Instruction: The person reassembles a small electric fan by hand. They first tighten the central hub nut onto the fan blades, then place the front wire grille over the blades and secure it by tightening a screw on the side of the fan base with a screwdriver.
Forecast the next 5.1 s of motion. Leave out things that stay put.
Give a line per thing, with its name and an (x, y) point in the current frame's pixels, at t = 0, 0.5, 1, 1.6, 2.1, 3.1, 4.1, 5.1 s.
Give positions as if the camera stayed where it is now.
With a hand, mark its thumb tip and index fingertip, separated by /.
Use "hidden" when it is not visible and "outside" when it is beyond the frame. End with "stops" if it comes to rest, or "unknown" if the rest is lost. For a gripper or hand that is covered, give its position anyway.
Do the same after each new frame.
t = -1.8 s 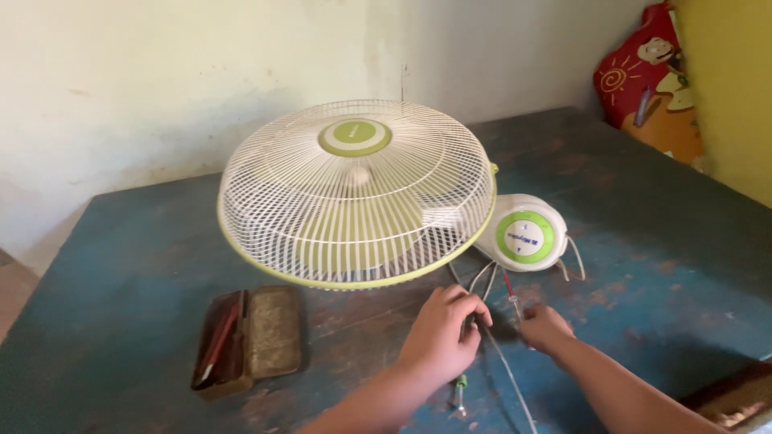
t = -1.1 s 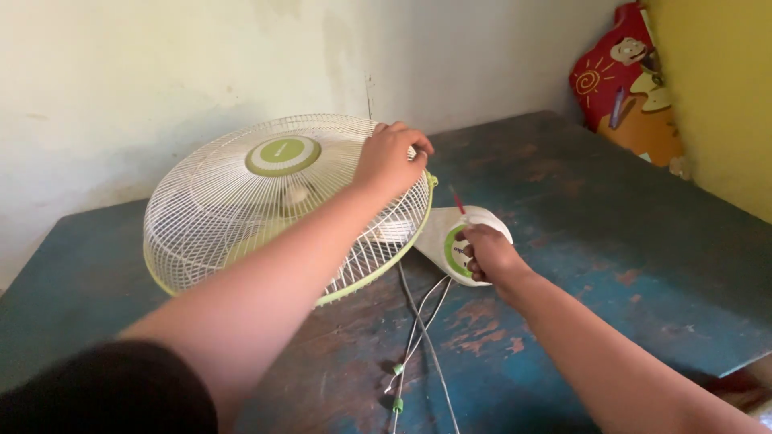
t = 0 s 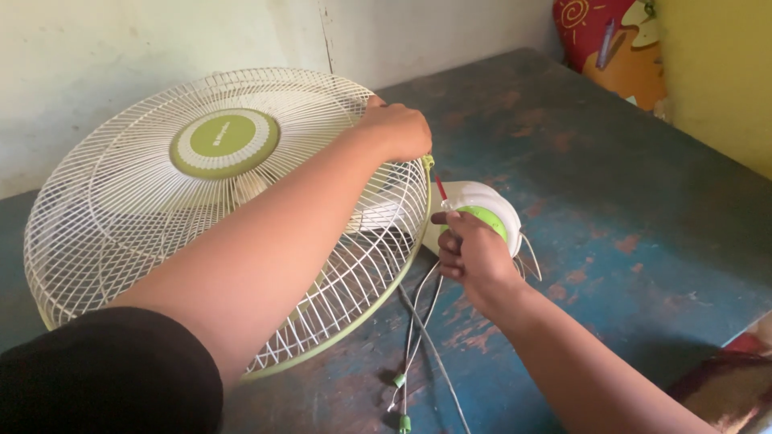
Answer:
left hand: (417, 143)/(421, 154) (419, 140)/(433, 155) (423, 140)/(433, 156) (420, 134)/(434, 154) (417, 135)/(431, 154) (425, 178)/(431, 154) (421, 182)/(435, 157) (425, 187)/(437, 160)
right hand: (452, 216)/(435, 222) (460, 206)/(450, 198) (449, 215)/(464, 215) (459, 205)/(450, 216) (449, 206)/(451, 214) (437, 204)/(439, 211) (456, 207)/(435, 217) (455, 200)/(449, 209)

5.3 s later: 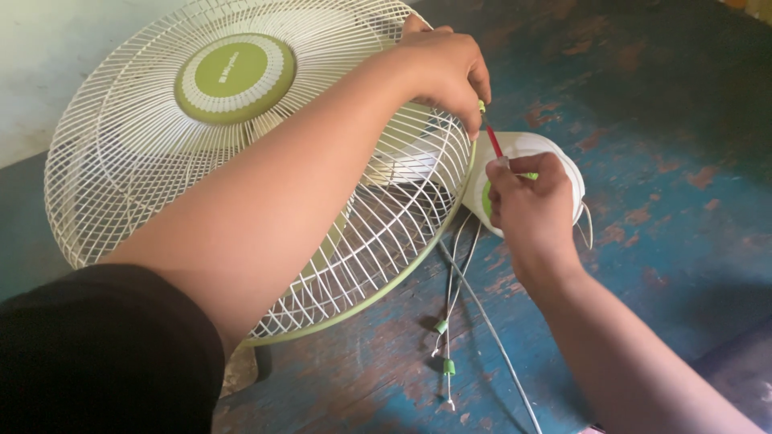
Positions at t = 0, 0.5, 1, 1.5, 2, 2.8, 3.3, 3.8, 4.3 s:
left hand: (467, 139)/(479, 106) (468, 139)/(481, 108) (466, 138)/(479, 107) (467, 139)/(476, 110) (469, 139)/(479, 110) (465, 137)/(477, 106) (465, 138)/(476, 108) (459, 137)/(474, 104) (464, 130)/(477, 90)
right hand: (493, 165)/(506, 169) (502, 156)/(497, 165) (502, 151)/(492, 160) (499, 155)/(489, 155) (482, 164)/(487, 163) (492, 154)/(496, 154) (487, 155)/(486, 152) (505, 154)/(483, 162) (497, 145)/(479, 156)

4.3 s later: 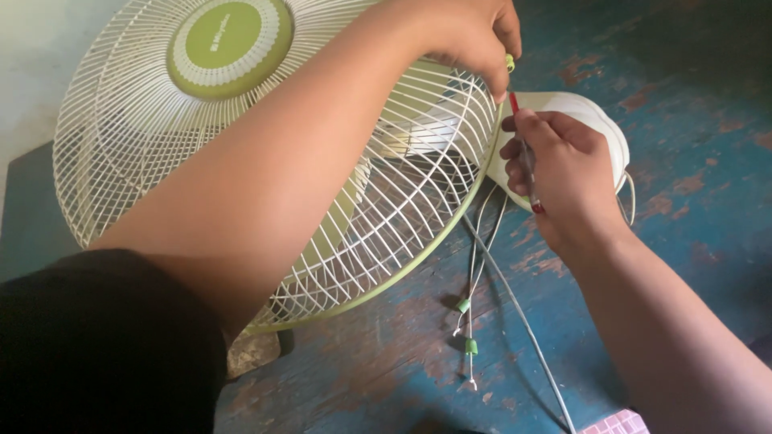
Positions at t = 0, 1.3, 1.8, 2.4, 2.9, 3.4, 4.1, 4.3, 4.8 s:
small screwdriver with red shaft and clear handle: (522, 136) (523, 126) (516, 129) (515, 132) (536, 127) (538, 149) (524, 130) stops
left hand: (492, 97)/(508, 53) (486, 99)/(505, 55) (485, 98)/(501, 50) (488, 96)/(504, 49) (491, 99)/(507, 53) (497, 117)/(493, 63) (499, 70)/(494, 42) (495, 70)/(490, 45) (494, 78)/(491, 52)
right hand: (530, 112)/(509, 126) (524, 103)/(508, 113) (518, 112)/(507, 117) (510, 111)/(503, 116) (539, 105)/(526, 94) (520, 159)/(516, 131) (517, 128)/(522, 127) (518, 125)/(519, 123) (515, 132)/(523, 131)

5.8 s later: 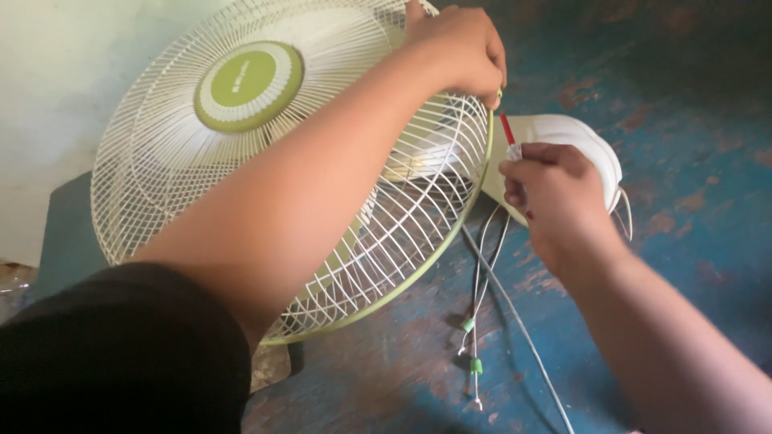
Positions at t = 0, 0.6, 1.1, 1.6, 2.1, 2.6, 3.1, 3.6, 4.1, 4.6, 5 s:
small screwdriver with red shaft and clear handle: (514, 151) (519, 147) (526, 147) (526, 142) (522, 143) (527, 145) (520, 142) (523, 141) (527, 145) (520, 144) (523, 138)
left hand: (490, 105)/(498, 87) (487, 103)/(497, 91) (489, 107)/(493, 99) (487, 105)/(491, 97) (491, 107)/(494, 98) (491, 108)/(492, 100) (491, 106)/(493, 101) (485, 90)/(494, 95) (487, 90)/(494, 95) stops
right hand: (510, 157)/(515, 148) (532, 151)/(517, 152) (527, 157)/(527, 149) (530, 149)/(515, 148) (533, 142)/(510, 138) (528, 157)/(542, 156) (532, 145)/(520, 151) (537, 147)/(514, 152) (529, 154)/(537, 161) (526, 150)/(527, 159) (534, 133)/(526, 144)

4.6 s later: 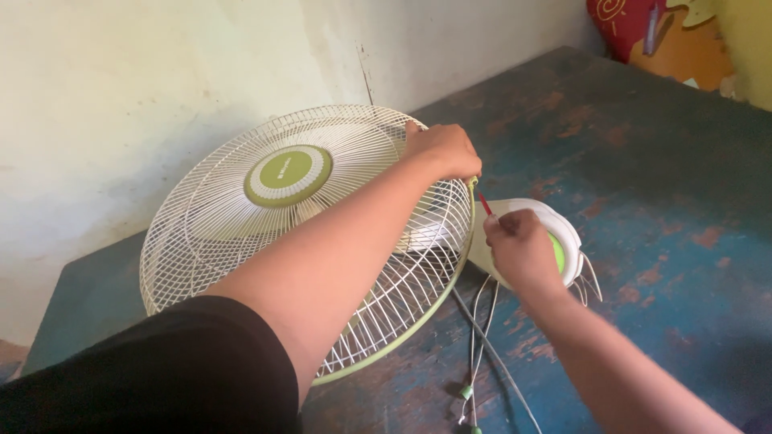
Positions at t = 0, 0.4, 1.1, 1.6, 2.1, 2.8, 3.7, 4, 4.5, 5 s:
right hand: (497, 223)/(499, 230) (503, 210)/(497, 218) (501, 215)/(493, 222) (503, 219)/(497, 227) (497, 225)/(496, 232) (493, 226)/(499, 226) (495, 223)/(508, 222) (507, 212)/(496, 219) (509, 222)/(500, 225) (489, 223)/(479, 228)

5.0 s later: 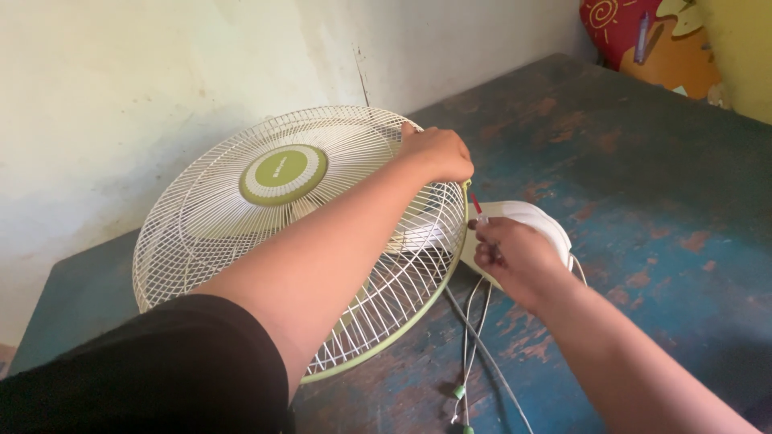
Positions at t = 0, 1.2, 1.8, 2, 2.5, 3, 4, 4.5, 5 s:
right hand: (484, 224)/(474, 229) (495, 220)/(491, 227) (495, 225)/(500, 230) (499, 219)/(484, 232) (492, 225)/(483, 230) (491, 230)/(510, 222) (500, 217)/(497, 227) (502, 217)/(499, 225) (499, 222)/(512, 222)

